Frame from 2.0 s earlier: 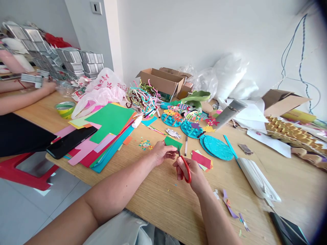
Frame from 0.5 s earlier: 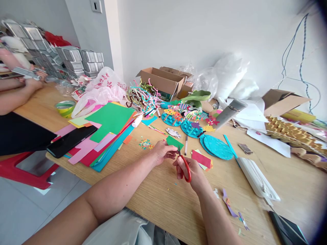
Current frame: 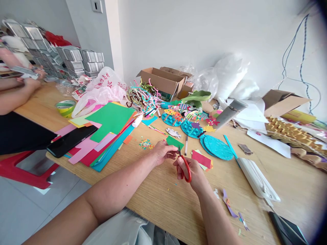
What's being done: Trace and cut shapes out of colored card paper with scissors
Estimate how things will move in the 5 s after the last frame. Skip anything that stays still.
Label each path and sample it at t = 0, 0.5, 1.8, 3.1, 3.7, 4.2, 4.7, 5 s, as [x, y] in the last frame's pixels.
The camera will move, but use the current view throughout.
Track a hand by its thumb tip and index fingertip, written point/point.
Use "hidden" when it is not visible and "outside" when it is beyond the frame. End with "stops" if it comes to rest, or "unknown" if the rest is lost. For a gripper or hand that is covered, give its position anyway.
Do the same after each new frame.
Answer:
small green card paper piece: [175, 143] [175, 145] [174, 146] [175, 149] [175, 151] stops
left hand: [179, 149]/[177, 150] [176, 143]/[173, 142] [178, 150]/[175, 143] [177, 147]/[174, 141] [179, 150]/[177, 147] [179, 149]/[177, 149] stops

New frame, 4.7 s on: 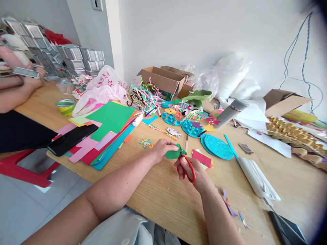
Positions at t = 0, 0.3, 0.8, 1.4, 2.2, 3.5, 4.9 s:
small green card paper piece: [175, 152] [175, 153] [175, 153] [175, 153] [175, 152] [175, 153] [175, 141]

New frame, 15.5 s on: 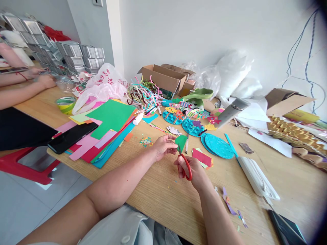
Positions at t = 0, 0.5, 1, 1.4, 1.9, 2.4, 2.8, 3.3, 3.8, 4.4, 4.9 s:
small green card paper piece: [181, 142] [181, 143] [181, 143] [181, 143] [181, 143] [180, 144] [175, 145] stops

